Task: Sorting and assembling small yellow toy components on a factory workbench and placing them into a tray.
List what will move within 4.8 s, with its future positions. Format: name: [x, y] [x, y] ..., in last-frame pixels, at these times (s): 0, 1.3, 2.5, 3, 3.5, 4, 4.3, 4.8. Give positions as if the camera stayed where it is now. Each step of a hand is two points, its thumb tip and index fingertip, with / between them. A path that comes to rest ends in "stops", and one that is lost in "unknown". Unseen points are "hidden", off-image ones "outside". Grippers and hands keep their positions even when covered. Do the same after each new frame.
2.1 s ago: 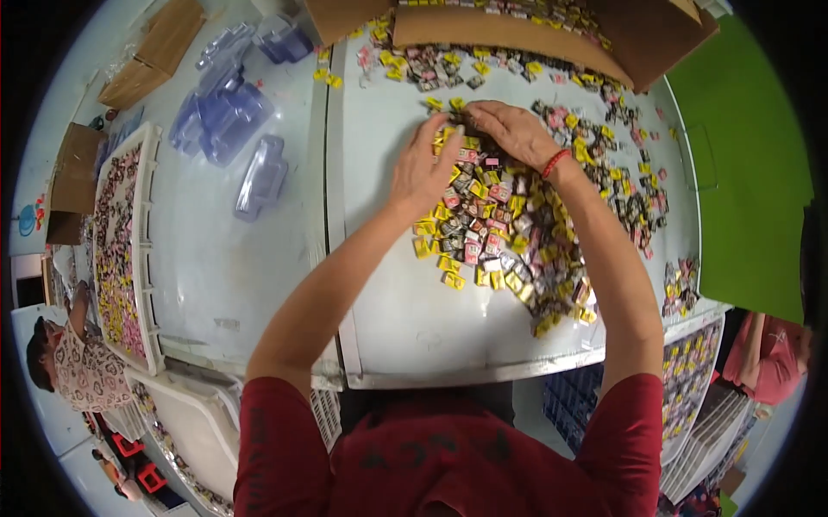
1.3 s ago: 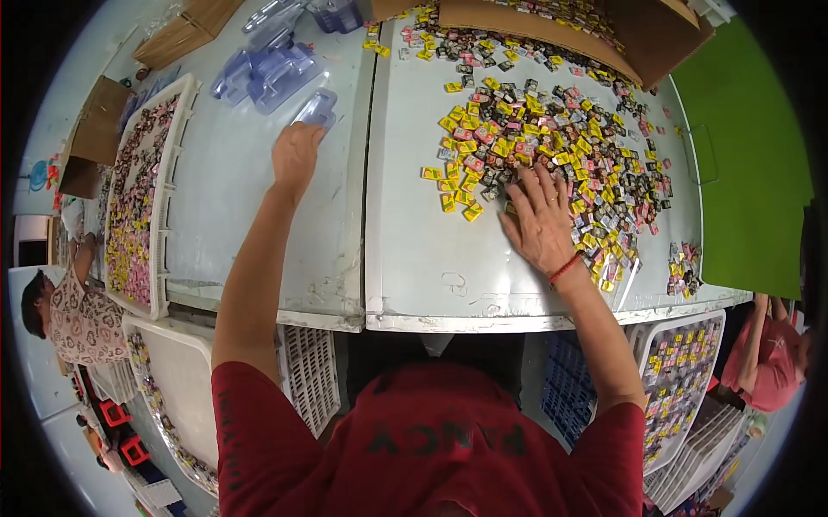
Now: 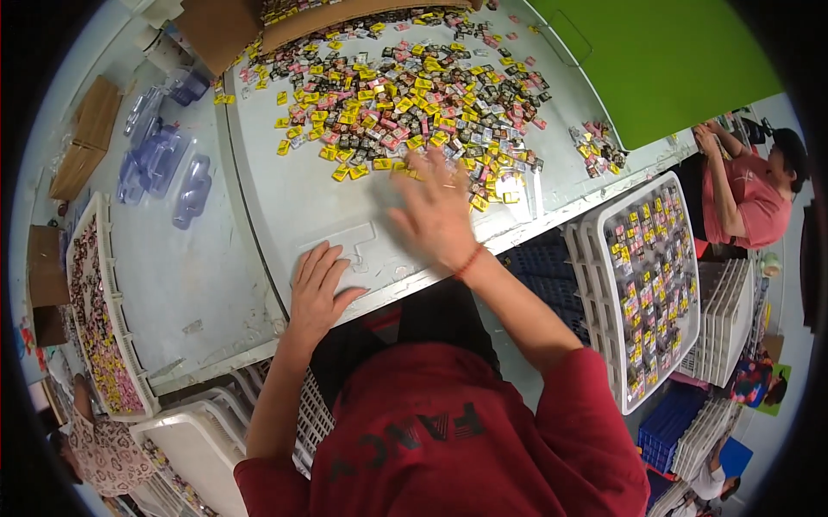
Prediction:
pair of yellow toy packets: hidden hidden [323, 193] [333, 198] [325, 201] [329, 211] [331, 218] [312, 213]
small silver toy packet: hidden hidden hidden hidden hidden [295, 138] [305, 165] [314, 173]
left hand: [356, 288]/[343, 265] [204, 224]/[182, 221] [323, 220]/[315, 198] [338, 213]/[337, 188] [327, 209]/[320, 188] [336, 216]/[342, 197] [339, 230]/[334, 206] [315, 236]/[306, 221]
right hand: [402, 205]/[407, 172] [376, 174]/[373, 149] [375, 177]/[365, 160] [380, 179]/[372, 163] [333, 139]/[338, 138] [319, 140]/[304, 129] [327, 166]/[315, 156] [347, 182]/[342, 168]

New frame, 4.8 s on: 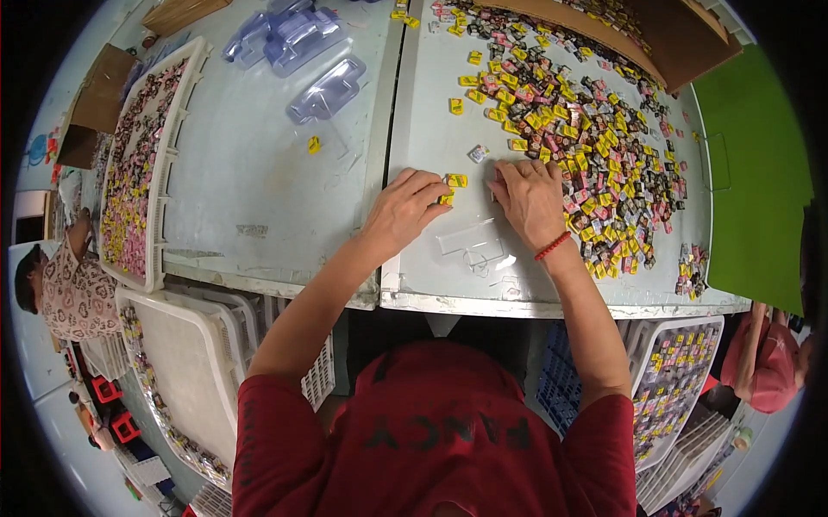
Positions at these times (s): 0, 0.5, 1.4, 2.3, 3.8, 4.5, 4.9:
pair of yellow toy packets: [452, 189] [462, 186] [468, 178] [467, 171] [474, 153] [461, 246] [470, 253]
small silver toy packet: [479, 154] [479, 154] [479, 154] hidden [492, 159] [473, 248] [471, 241]
left hand: [442, 212]/[443, 194] [446, 207]/[450, 192] [467, 190]/[466, 170] [467, 187]/[470, 156] [481, 164]/[484, 149] [459, 253]/[460, 240] [469, 260]/[467, 245]
right hand: [500, 180]/[502, 164] [500, 186]/[500, 164] [497, 166]/[500, 147] [485, 162]/[480, 142] [504, 164]/[499, 149] [482, 246]/[478, 231] [487, 241]/[486, 222]

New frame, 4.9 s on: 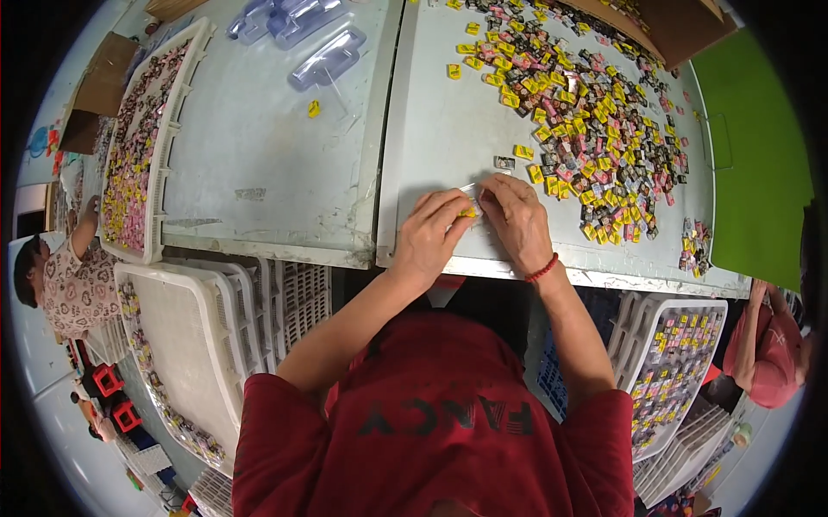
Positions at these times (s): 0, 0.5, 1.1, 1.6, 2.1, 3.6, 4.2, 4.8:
pair of yellow toy packets: [467, 212] [455, 187] [461, 184] hidden hidden [450, 182] stops
small silver toy packet: [468, 202] [466, 193] [472, 193] [487, 186] [502, 180] [480, 188] stops
small pink toy packet: hidden hidden hidden [487, 183] hidden [468, 186] stops
left hand: [467, 219]/[465, 203] [452, 193]/[453, 175] [449, 218]/[458, 175] [468, 205]/[477, 172] [483, 204]/[491, 184] [500, 86]/[500, 78] [513, 66]/[510, 63] [485, 64]/[489, 62]
right hand: [486, 202]/[483, 182] [489, 201]/[488, 183] [475, 201]/[476, 183] [519, 178]/[517, 176] [513, 193]/[516, 181] [539, 91]/[540, 87] [538, 66]/[539, 56] [544, 75]/[544, 66]

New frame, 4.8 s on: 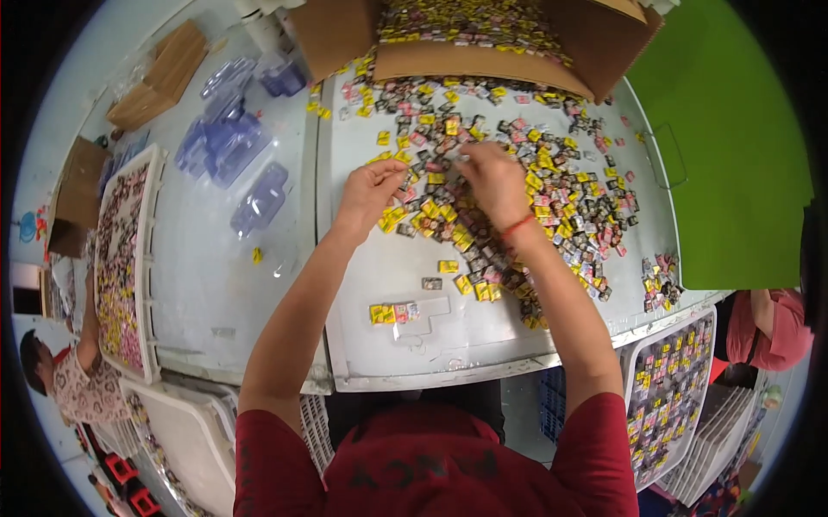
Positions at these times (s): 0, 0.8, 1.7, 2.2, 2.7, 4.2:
small black toy packet: [405, 171] [366, 270] [354, 274] [345, 273] [425, 305] hidden
small yellow toy packet: hidden hidden hidden hidden [459, 288] [439, 302]
small black toy packet: [431, 283] [431, 283] [431, 283] [431, 283] [431, 283] [446, 263]
left hand: [401, 175]/[406, 169] [369, 283]/[365, 267] [356, 281]/[351, 274] [347, 281]/[342, 272] [426, 314]/[425, 302] [433, 327]/[439, 311]
right hand: [460, 170]/[459, 159] [455, 278]/[460, 262] [476, 283]/[477, 273] [448, 268]/[451, 261] [458, 292]/[462, 279] [446, 272]/[448, 250]

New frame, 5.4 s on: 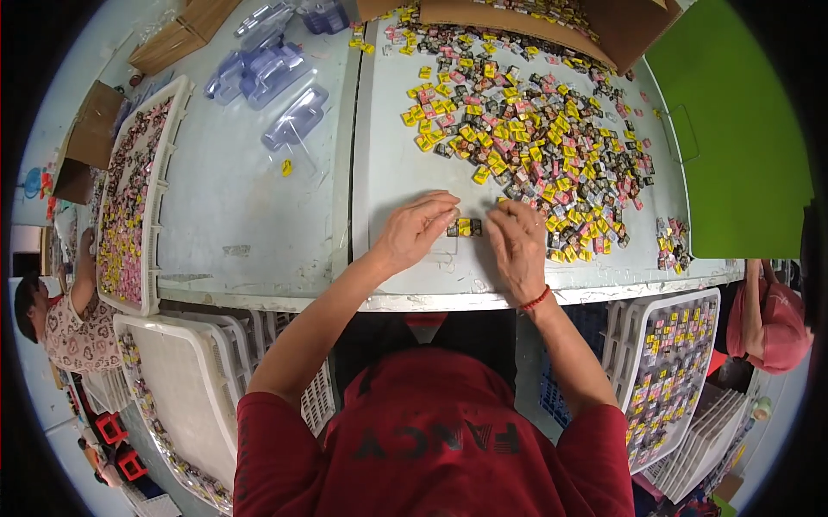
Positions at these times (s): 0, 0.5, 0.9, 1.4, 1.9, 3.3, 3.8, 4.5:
brown and yellow toy packets: hidden hidden [443, 186] [449, 185] [477, 173] [442, 242] [442, 244] [434, 242]
small black toy packet: hidden [478, 159] [488, 195] [493, 194] [495, 186] [454, 243] stops
left hand: [448, 217]/[452, 209] [461, 162]/[465, 151] [439, 190]/[440, 183] [446, 194]/[449, 183] [472, 180]/[478, 165] [434, 255]/[438, 243] [438, 282]/[434, 231] [408, 238]/[404, 216]
right hand: [492, 226]/[493, 209] [484, 163]/[486, 147] [488, 200]/[493, 185] [494, 201]/[497, 187] [497, 193]/[500, 179] [456, 254]/[456, 240] [457, 266]/[456, 237] [445, 251]/[448, 229]

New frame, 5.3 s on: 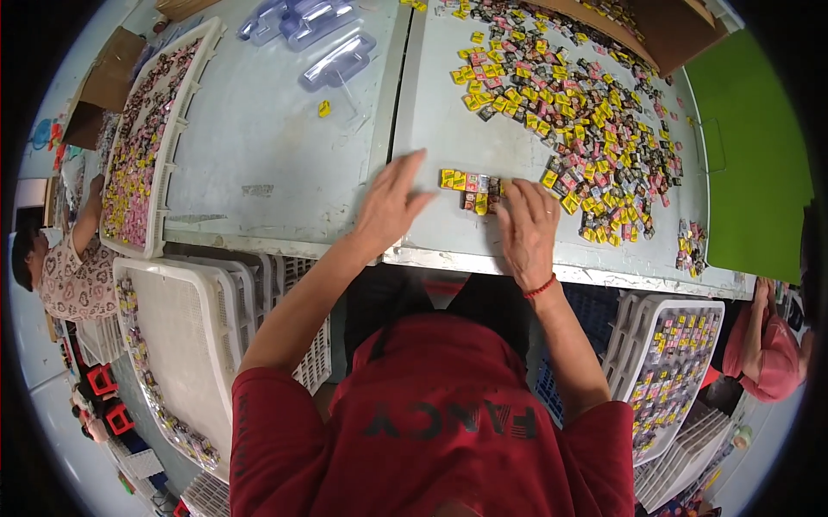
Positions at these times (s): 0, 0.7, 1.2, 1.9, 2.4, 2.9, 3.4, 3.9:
clear plastic blister tray: [477, 187] [325, 157] [265, 153] [273, 154] stops
clear plastic blister tray: [342, 102] [342, 102] [345, 102] [452, 174] [461, 178] stops
small yellow toy packet: [325, 109] [325, 109] [325, 109] [401, 145] [434, 104] [444, 111] [444, 112] [456, 112]
left hand: [436, 199]/[434, 168] [287, 156]/[281, 141] [305, 131]/[296, 114] [413, 155]/[407, 139] [448, 113]/[431, 105] [455, 119]/[448, 102] [446, 125]/[451, 106] [463, 126]/[465, 102]
right hand: [503, 209]/[506, 187] [463, 195]/[461, 174] [364, 106]/[376, 93] [489, 173]/[488, 167] [505, 112]/[510, 99] [504, 98]/[507, 86] [502, 104]/[502, 91] [503, 115]/[498, 99]

